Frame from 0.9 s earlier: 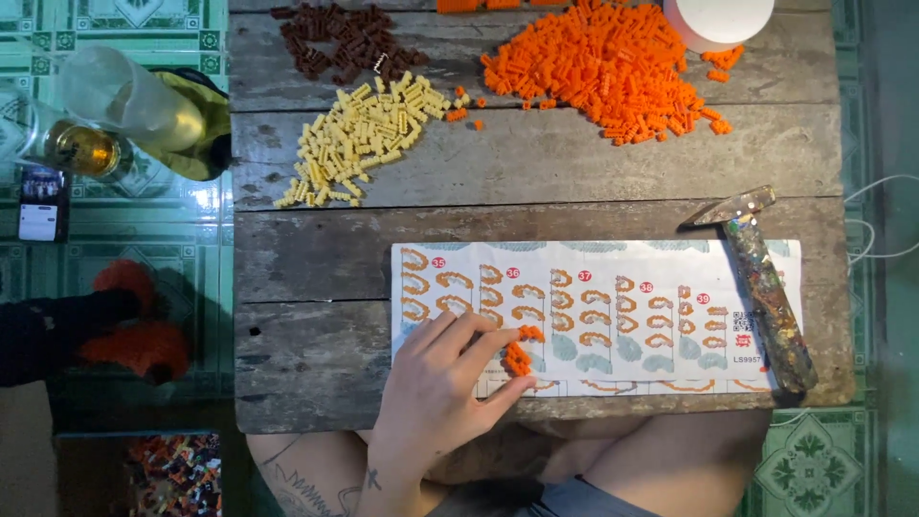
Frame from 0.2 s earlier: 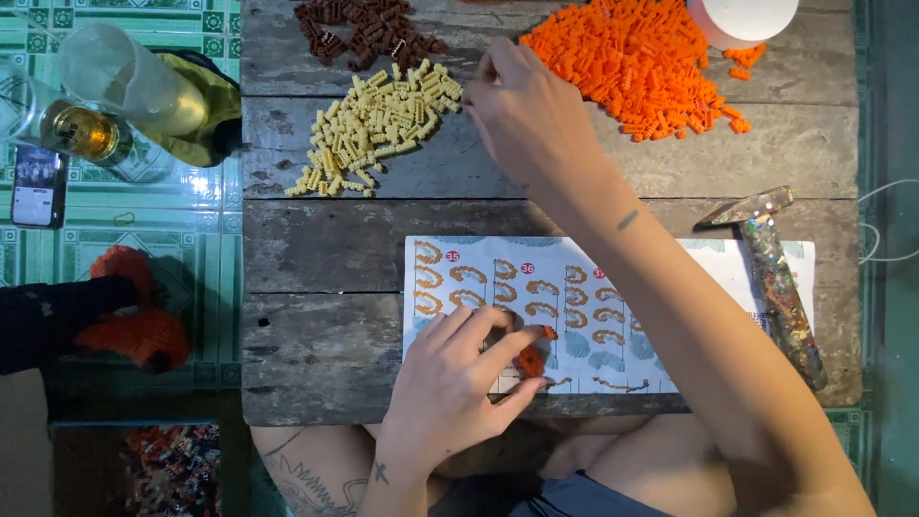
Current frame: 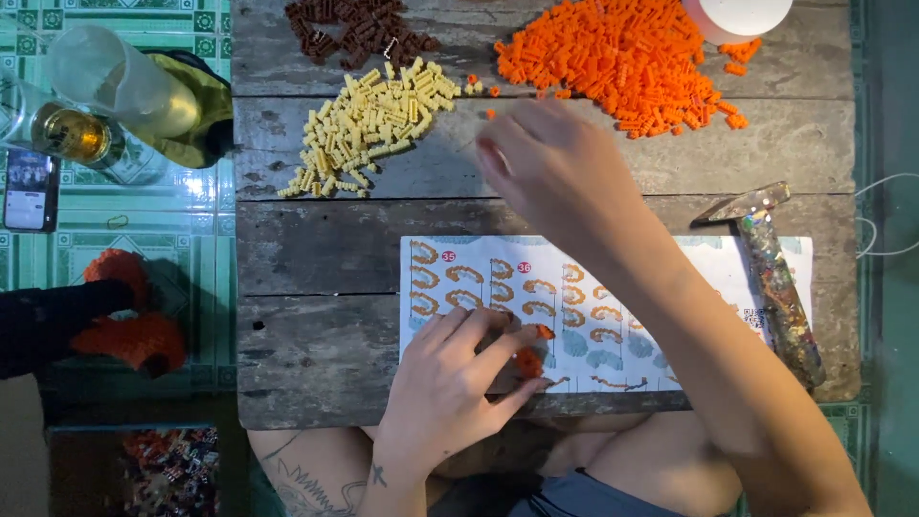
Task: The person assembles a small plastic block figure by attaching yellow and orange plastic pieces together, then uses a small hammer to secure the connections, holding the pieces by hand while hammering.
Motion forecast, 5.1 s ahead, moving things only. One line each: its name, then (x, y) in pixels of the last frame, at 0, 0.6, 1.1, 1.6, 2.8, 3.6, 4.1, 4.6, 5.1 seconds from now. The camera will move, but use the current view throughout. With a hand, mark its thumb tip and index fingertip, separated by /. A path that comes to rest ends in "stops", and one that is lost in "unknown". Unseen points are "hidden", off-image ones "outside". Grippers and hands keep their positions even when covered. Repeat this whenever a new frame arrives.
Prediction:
small orange brick: (537, 239) (580, 326) (545, 328) (544, 327) (545, 329) hidden hidden hidden hidden
small orange brick: hidden hidden hidden hidden hidden hidden (634, 132) (617, 193) (600, 255)
right hand: (487, 148)/(494, 145) (592, 344)/(584, 331) (560, 340)/(556, 334) (560, 337)/(555, 331) (558, 337)/(557, 334) (632, 134)/(649, 134) (639, 136)/(647, 145) (651, 250)/(633, 246) (628, 291)/(622, 282)

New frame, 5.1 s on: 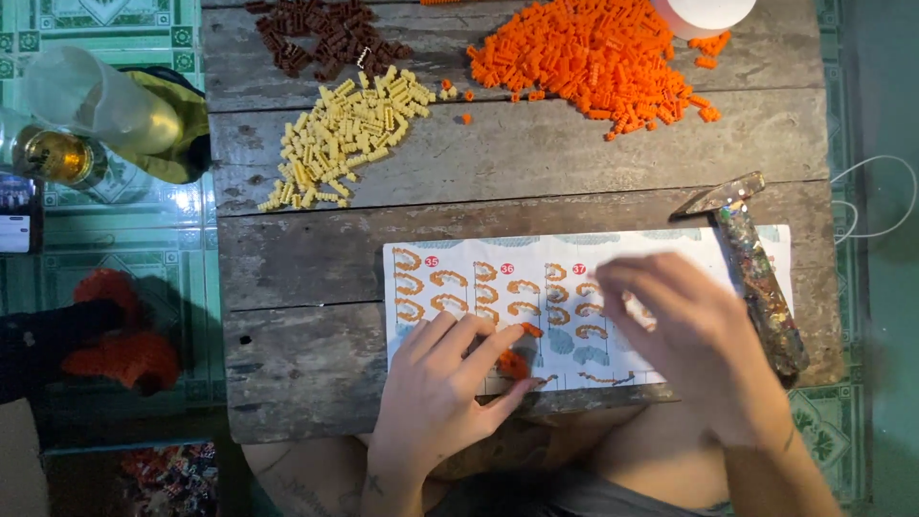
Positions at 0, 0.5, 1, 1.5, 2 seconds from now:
small orange brick: (579, 255) (564, 320) (537, 329) (544, 333) (544, 337)
right hand: (607, 289)/(600, 281) (580, 334)/(576, 327) (555, 337)/(547, 337) (552, 317)/(545, 313) (476, 104)/(487, 107)

